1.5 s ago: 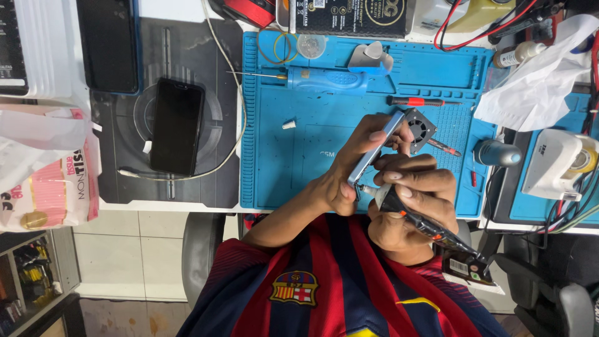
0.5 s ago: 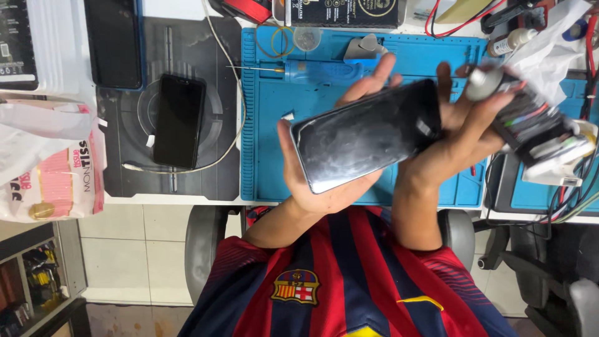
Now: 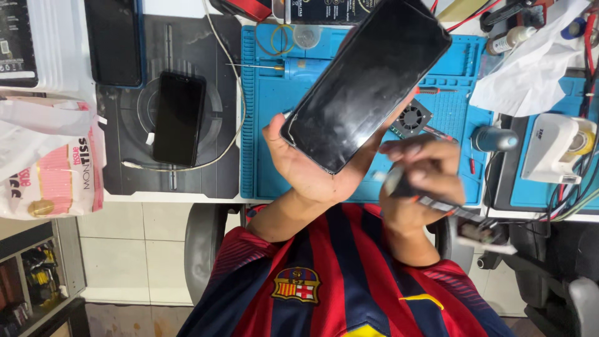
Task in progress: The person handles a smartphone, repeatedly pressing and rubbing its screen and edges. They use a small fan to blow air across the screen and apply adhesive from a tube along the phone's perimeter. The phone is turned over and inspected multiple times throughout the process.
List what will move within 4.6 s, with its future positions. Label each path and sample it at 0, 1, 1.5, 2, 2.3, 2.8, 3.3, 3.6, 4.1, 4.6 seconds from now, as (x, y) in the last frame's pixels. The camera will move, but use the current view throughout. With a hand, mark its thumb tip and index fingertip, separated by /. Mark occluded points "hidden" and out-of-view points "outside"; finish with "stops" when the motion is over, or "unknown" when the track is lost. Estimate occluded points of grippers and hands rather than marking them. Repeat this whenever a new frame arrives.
large black-screen smartphone: (366, 82) (371, 82) (371, 82) (369, 83) (368, 84) (364, 98) (365, 124) (365, 128) (363, 131) (364, 134)
black adhesive tube: (442, 206) (416, 214) (415, 213) (414, 212) (413, 213) (411, 222) (411, 250) stops
left hand: (277, 114)/(360, 77) (284, 120)/(356, 107) (282, 120)/(355, 108) (281, 122)/(349, 107) (282, 123)/(347, 107) (281, 135)/(339, 115) (283, 156)/(340, 141) (283, 159)/(336, 144) stops
right hand: (411, 191)/(422, 169) (382, 172)/(396, 177) (385, 165)/(396, 175) (387, 163)/(396, 173) (384, 168)/(394, 174) (380, 180)/(390, 184) (380, 208)/(388, 211) (382, 211)/(389, 214) stops

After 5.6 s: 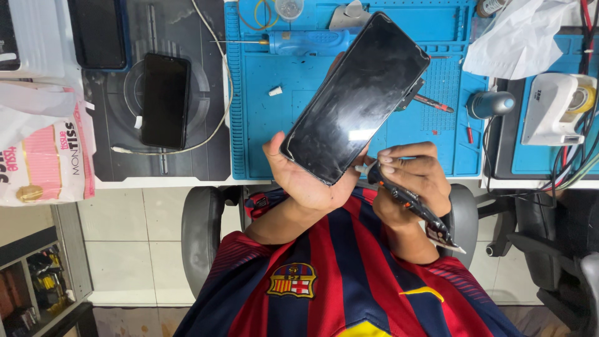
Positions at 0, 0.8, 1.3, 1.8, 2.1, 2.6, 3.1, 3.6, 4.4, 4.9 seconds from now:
large black-screen smartphone: (356, 98) (358, 100) (342, 98) (349, 89) (350, 80) (338, 69) (358, 89) (368, 93) stops
black adhesive tube: (411, 204) (415, 202) (481, 144) (462, 145) (438, 120) (420, 127) (467, 172) (468, 182) (461, 183) (459, 180)
left hand: (277, 133)/(323, 113) (280, 135)/(324, 115) (291, 101)/(327, 71) (301, 111)/(330, 64) (328, 127)/(332, 49) (323, 114)/(316, 31) (337, 138)/(327, 42) (347, 147)/(336, 45) stops
right hand: (382, 166)/(388, 167) (387, 164)/(393, 166) (442, 141)/(442, 123) (408, 137)/(415, 122) (391, 118)/(396, 105) (380, 109)/(386, 108) (410, 156)/(414, 146) (407, 157)/(416, 151) (400, 146)/(413, 150) (399, 145)/(411, 147)

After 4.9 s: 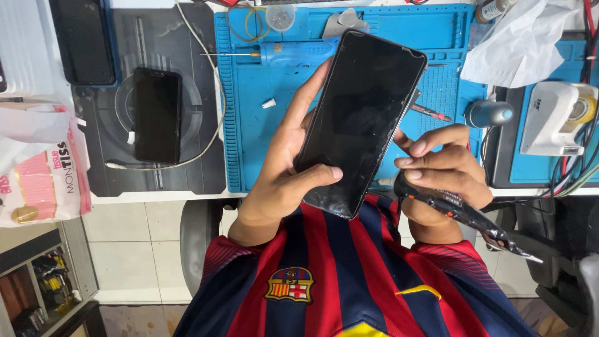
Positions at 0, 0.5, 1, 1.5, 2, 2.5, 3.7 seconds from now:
right hand: (395, 171)/(407, 173) (396, 167)/(407, 171) (399, 165)/(408, 167) (401, 166)/(410, 168) (402, 161)/(413, 163) (400, 161)/(413, 164) (402, 154)/(414, 158)

